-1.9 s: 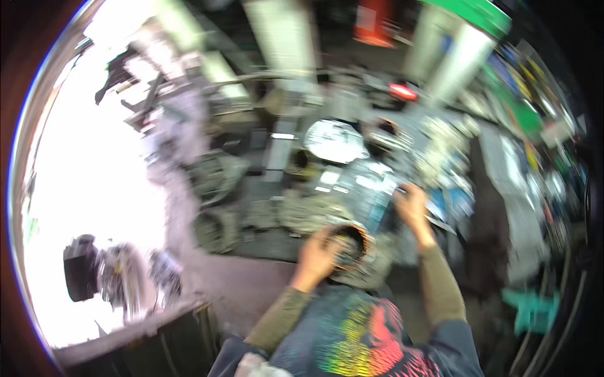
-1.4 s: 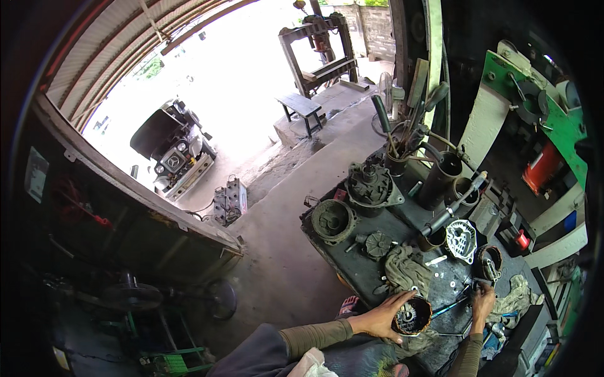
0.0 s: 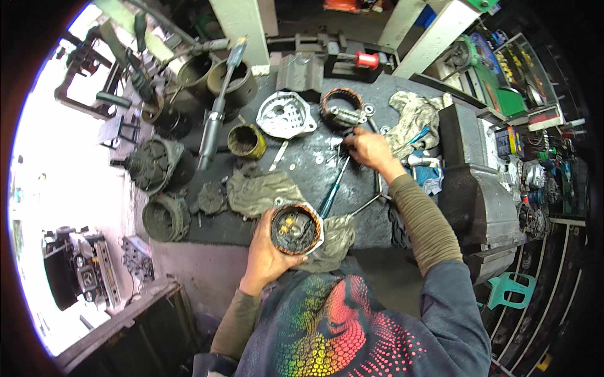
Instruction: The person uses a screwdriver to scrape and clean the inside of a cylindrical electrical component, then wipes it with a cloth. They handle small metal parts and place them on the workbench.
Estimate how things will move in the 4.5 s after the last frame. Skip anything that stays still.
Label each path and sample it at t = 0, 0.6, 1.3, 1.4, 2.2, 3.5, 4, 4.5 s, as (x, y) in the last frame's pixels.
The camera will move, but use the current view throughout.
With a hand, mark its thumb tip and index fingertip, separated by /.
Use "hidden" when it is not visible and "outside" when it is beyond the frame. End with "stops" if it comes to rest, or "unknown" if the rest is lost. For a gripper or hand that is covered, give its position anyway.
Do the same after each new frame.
small metal screw: hidden hidden hidden hidden hidden hidden (341, 144) (348, 166)
right hand: (352, 150)/(345, 143) (297, 225)/(296, 218) (292, 230)/(296, 228) (292, 230)/(295, 228) (294, 232)/(292, 227) (365, 159)/(366, 154) (345, 151)/(345, 148) (349, 169)/(348, 162)

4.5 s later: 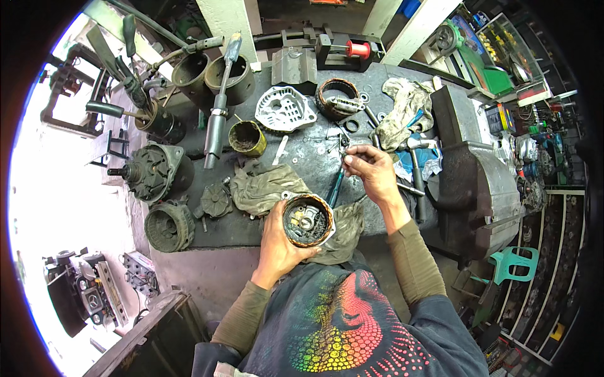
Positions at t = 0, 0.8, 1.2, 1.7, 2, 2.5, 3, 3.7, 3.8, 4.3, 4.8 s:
left hand: (316, 249)/(282, 200) (316, 242)/(288, 197) (317, 240)/(289, 196) (317, 241)/(289, 197) (317, 242)/(289, 197) (318, 243)/(288, 196) (316, 242)/(288, 197) (319, 245)/(287, 197) (321, 247)/(287, 197) (317, 247)/(286, 199) (324, 239)/(289, 192)
right hand: (347, 158)/(345, 152) (308, 213)/(312, 211) (310, 210)/(313, 209) (316, 213)/(317, 211) (316, 217)/(318, 216) (316, 221)/(315, 216) (314, 221)/(313, 215) (331, 225)/(322, 215) (358, 232)/(356, 223) (360, 217)/(361, 209) (339, 183)/(355, 192)

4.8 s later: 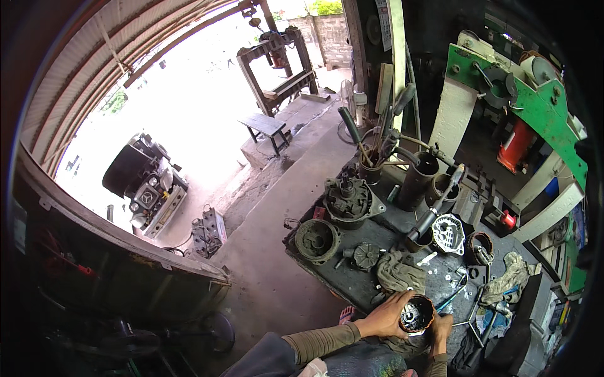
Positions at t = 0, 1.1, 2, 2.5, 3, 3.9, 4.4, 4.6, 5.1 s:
blue-handled screwdriver: (449, 299) (442, 303) (438, 299) (435, 298) (433, 295) (430, 290) stops
right hand: (434, 308)/(437, 321) (450, 303)/(461, 291) (439, 299)/(449, 282) (431, 291)/(441, 278) (433, 293)/(437, 283) (427, 289)/(433, 272) stops

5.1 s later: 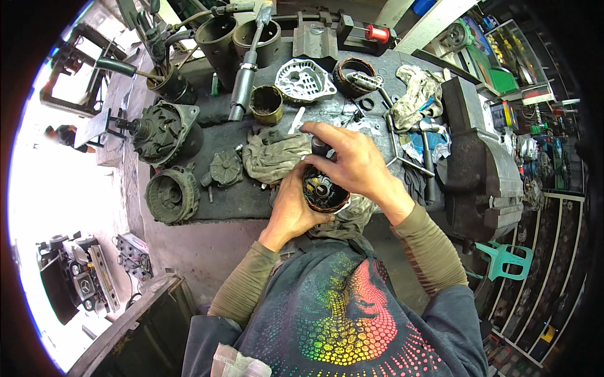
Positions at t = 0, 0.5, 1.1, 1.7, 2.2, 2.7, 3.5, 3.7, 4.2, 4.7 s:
alternator housing with copper stator: (326, 189) (325, 190) (324, 190) (322, 191) (318, 192) (319, 202) (317, 200) (317, 199) (316, 206) (314, 205)
blue-handled screwdriver: (320, 153) (321, 155) (318, 158) (320, 162) (314, 169) (310, 171) (303, 173) (303, 176) (307, 182) (311, 189)
left hand: (330, 215)/(307, 160) (329, 216)/(307, 162) (330, 215)/(308, 163) (331, 216)/(313, 164) (331, 215)/(311, 166) (326, 220)/(310, 172) (330, 218)/(312, 176) stops
right hand: (309, 159)/(304, 129) (312, 160)/(307, 132) (311, 167)/(300, 137) (319, 172)/(307, 145) (311, 178)/(298, 153) (293, 188)/(274, 156) (292, 178)/(280, 147) (290, 185)/(277, 150) (284, 189)/(283, 153) (279, 192)/(273, 154)

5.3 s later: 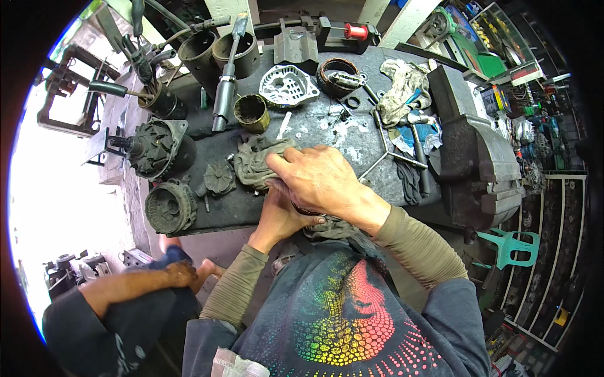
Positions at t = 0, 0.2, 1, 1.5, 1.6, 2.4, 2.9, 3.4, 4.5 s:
alternator housing with copper stator: (305, 206) (301, 209) (323, 193) stops
blue-handled screwdriver: hidden hidden (397, 194) (362, 210) (361, 210) (342, 205) (334, 209) (348, 208) (339, 212)
left hand: (321, 223)/(300, 179) (312, 227)/(301, 178) (320, 218)/(312, 170) (320, 220)/(320, 178) (319, 218)/(320, 176) (317, 221)/(315, 176) (313, 222)/(311, 177) (319, 219)/(319, 175) (323, 221)/(318, 178)
right hand: (286, 185)/(285, 169) (286, 193)/(286, 176) (409, 194)/(411, 188) (369, 217)/(374, 210) (367, 217)/(372, 210) (351, 227)/(353, 217) (348, 226)/(349, 212) (354, 219)/(354, 194) (350, 228)/(356, 217)

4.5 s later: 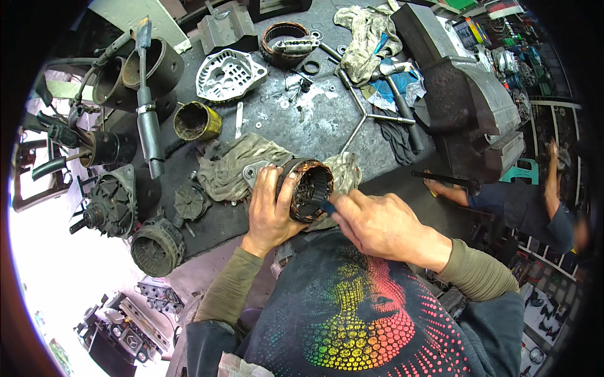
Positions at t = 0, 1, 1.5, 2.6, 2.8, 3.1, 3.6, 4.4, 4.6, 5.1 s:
blue-handled screwdriver: (327, 207) (333, 204) (331, 208) (342, 210) (331, 208) (341, 208) (337, 212) stops
left hand: (313, 211)/(293, 173) (319, 212)/(298, 176) (320, 214)/(300, 177) (318, 208)/(304, 178) (317, 207)/(304, 178) (317, 208)/(304, 179) (312, 210)/(298, 185) (305, 202)/(301, 188) stops
right hand: (344, 223)/(348, 208) (344, 209)/(357, 210) (338, 217)/(352, 205) (349, 219)/(354, 206) (355, 235)/(347, 218) (351, 219)/(360, 212) (346, 224)/(359, 223) (351, 235)/(359, 221) (341, 221)/(356, 224) (356, 236)/(354, 214)

